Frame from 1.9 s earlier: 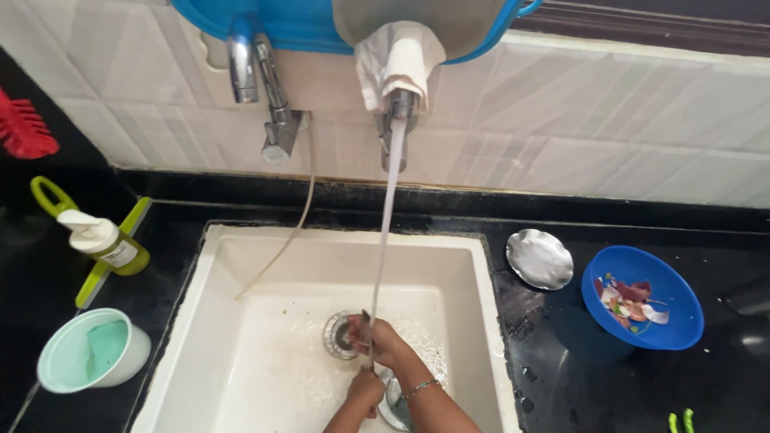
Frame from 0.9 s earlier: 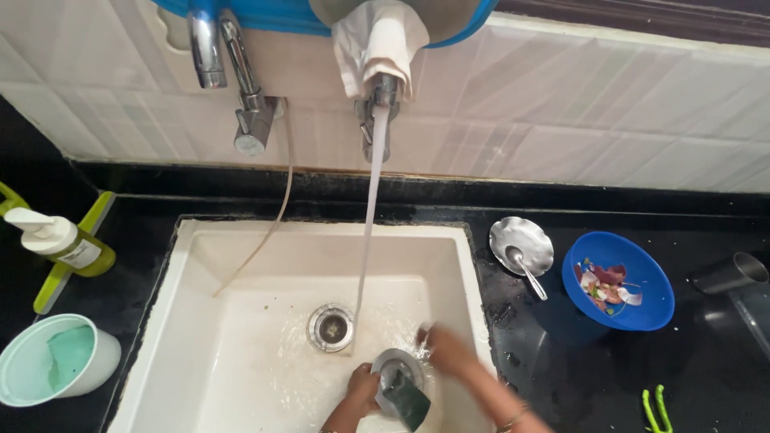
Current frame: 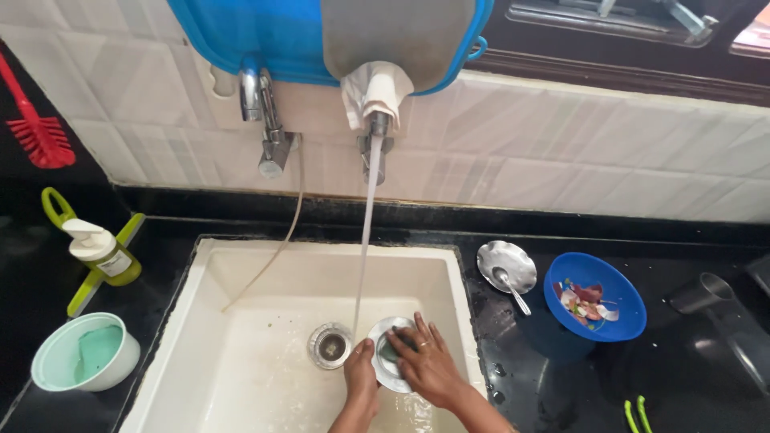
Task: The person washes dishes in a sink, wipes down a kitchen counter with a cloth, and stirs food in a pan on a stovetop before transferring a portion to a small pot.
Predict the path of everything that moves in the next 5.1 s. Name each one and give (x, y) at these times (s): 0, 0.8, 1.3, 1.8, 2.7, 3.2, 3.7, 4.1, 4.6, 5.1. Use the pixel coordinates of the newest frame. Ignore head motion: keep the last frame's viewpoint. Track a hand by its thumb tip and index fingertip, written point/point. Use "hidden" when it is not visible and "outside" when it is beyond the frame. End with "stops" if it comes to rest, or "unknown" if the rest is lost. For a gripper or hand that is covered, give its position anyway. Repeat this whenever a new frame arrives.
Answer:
small round steel plate: (395, 352) (387, 342) (405, 362) (396, 339) (343, 351) (336, 349) (342, 349) (337, 346) (319, 360) (340, 346)
dark green scouring pad: (393, 346) (383, 365) (380, 349) (378, 334) (360, 326) (347, 328) (355, 335) (355, 341) (298, 328) (85, 359)
left hand: (366, 338)/(375, 335) (355, 339)/(363, 333) (372, 338)/(383, 344) (367, 340)/(381, 335) (343, 353)/(342, 349) (335, 353)/(340, 349) (335, 342)/(345, 338) (337, 343)/(351, 342) (327, 341)/(333, 332) (340, 365)/(341, 358)
right hand: (397, 364)/(390, 335) (388, 389)/(390, 346) (406, 358)/(416, 361) (379, 364)/(371, 336) (360, 331)/(345, 314) (343, 310)/(340, 312) (354, 310)/(350, 318) (353, 317)/(361, 332) (290, 335)/(298, 322) (200, 285)/(194, 280)

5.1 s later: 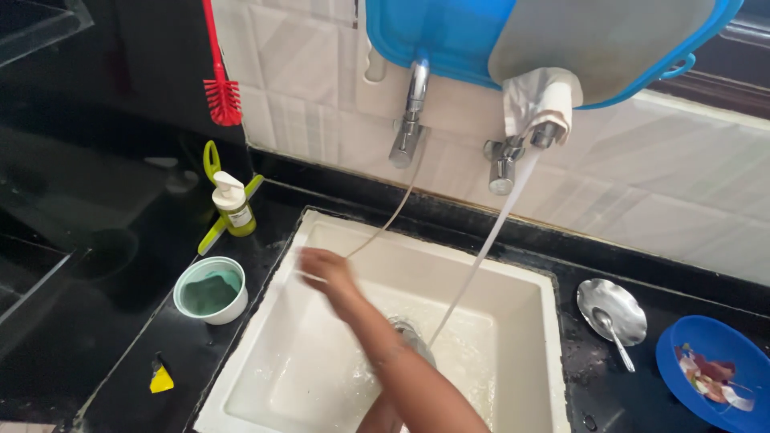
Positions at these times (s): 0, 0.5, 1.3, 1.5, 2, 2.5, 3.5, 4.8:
small round steel plate: (411, 349) (448, 366) (423, 341) (435, 335) (427, 349) (437, 348) (640, 312) (733, 315)
blue bowl of vegetable peels: (719, 375) (719, 375) (719, 375) (719, 375) (719, 375) (719, 375) (719, 375) (593, 280)
left hand: (409, 368)/(409, 361) (415, 348)/(428, 356) (397, 337)/(404, 331) (408, 331)/(411, 330) (414, 329)/(411, 332) (435, 345)/(435, 338) (429, 369)/(423, 364) (428, 370)/(419, 363)
right hand: (308, 258)/(301, 252) (438, 334)/(445, 326) (435, 346)/(449, 335) (457, 339)/(453, 316) (433, 316)/(431, 319) (448, 343)/(446, 328) (609, 333)/(621, 319) (576, 323)/(580, 308)

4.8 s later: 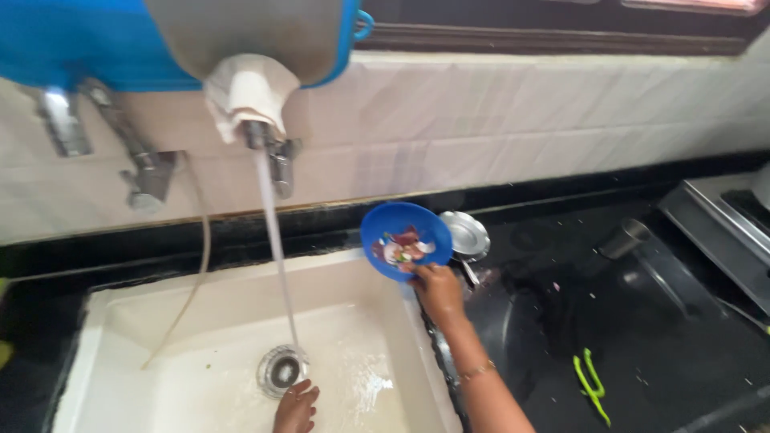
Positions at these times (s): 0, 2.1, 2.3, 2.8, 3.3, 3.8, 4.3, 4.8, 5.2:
yellow cloth: hidden hidden hidden hidden outside (328, 335) (306, 364) (307, 362) (323, 353)
left hand: (316, 388)/(308, 384) (300, 397)/(302, 394) (287, 360)/(295, 351) (233, 287)/(233, 280) (271, 195)/(275, 181) (307, 320)/(327, 335) (294, 341)/(277, 340) (243, 164)/(286, 154) (309, 331)/(319, 345)
right hand: (410, 283)/(409, 269) (534, 248)/(544, 243) (443, 277)/(443, 265) (290, 329)/(280, 339) outside (327, 301)/(319, 291) (303, 337)/(290, 348) (301, 339)/(296, 336) (316, 338)/(309, 344)

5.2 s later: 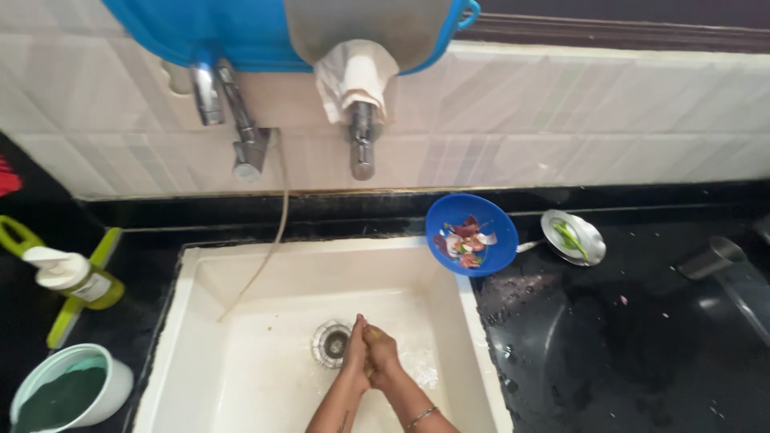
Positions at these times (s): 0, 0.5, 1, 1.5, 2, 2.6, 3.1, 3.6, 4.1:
yellow cloth: (371, 340) (384, 353) (400, 368) (609, 394) outside outside outside outside outside
green-handled knife: hidden outside outside outside outside outside outside outside (715, 275)
small steel tumbler: (711, 259) (711, 259) (711, 259) (711, 259) (711, 259) (711, 259) (711, 259) (711, 259) (726, 251)
left hand: (361, 317)/(367, 332) (376, 342)/(381, 348) (384, 330)/(396, 338) (607, 382)/(600, 365) outside outside outside outside (767, 266)/(750, 251)
right hand: (364, 324)/(357, 329) (366, 344)/(364, 354) (402, 349)/(399, 318) (612, 400)/(624, 384) outside outside outside outside outside

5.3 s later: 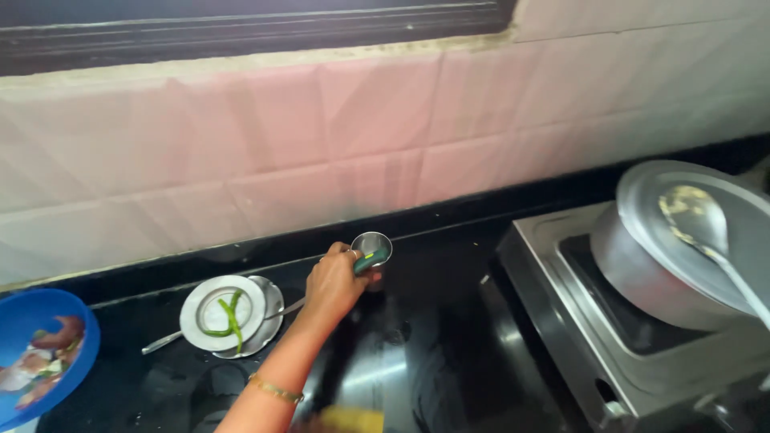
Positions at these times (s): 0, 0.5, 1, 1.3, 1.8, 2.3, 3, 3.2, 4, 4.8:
yellow cloth: (344, 421) (520, 379) outside (417, 427) (289, 417) outside outside outside outside outside
green-handled knife: (337, 279) (372, 291) (291, 371) outside outside outside outside outside outside (164, 362)
small steel tumbler: (371, 255) (399, 263) (394, 260) stops
left hand: (377, 277)/(365, 264) (408, 288)/(396, 257) (314, 369)/(302, 354) outside/(193, 430) outside outside outside outside outside (164, 418)/(191, 408)
right hand: (338, 359)/(338, 333) (487, 364)/(513, 334) outside/(297, 432) (419, 423)/(424, 397) (248, 407)/(286, 373) outside outside/(147, 422) outside outside outside

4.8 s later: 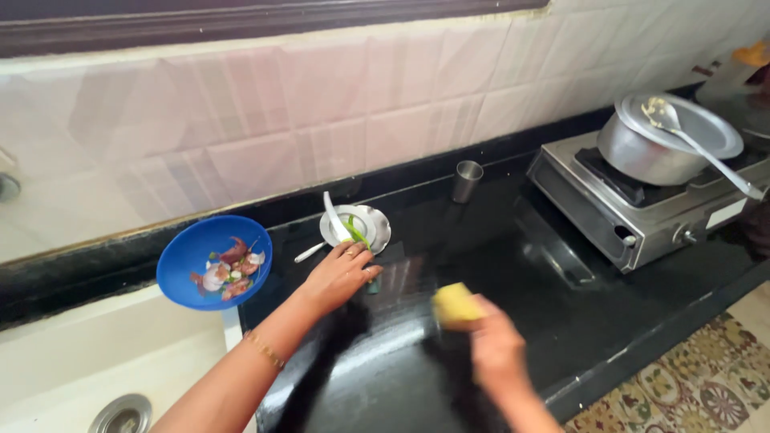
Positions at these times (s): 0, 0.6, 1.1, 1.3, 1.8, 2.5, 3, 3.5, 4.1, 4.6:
yellow cloth: (457, 306) (583, 351) (454, 369) (388, 378) outside outside outside (332, 332) (73, 421) (73, 421)
green-handled knife: (349, 244) (359, 226) (357, 231) (328, 235) (251, 263) (121, 317) (90, 347) (101, 369) (87, 370) (82, 394)
chrome tap handle: outside outside outside outside outside outside outside outside outside (23, 206)
left hand: (363, 277)/(378, 269) (351, 255)/(371, 241) (347, 253)/(352, 226) (318, 266)/(320, 238) (234, 300)/(237, 266) (91, 357)/(108, 318) (65, 401)/(78, 350) (96, 401)/(107, 367) (81, 371)/(111, 361) (72, 394)/(87, 371)
right hand: (481, 320)/(476, 299) (561, 367)/(566, 364) unknown

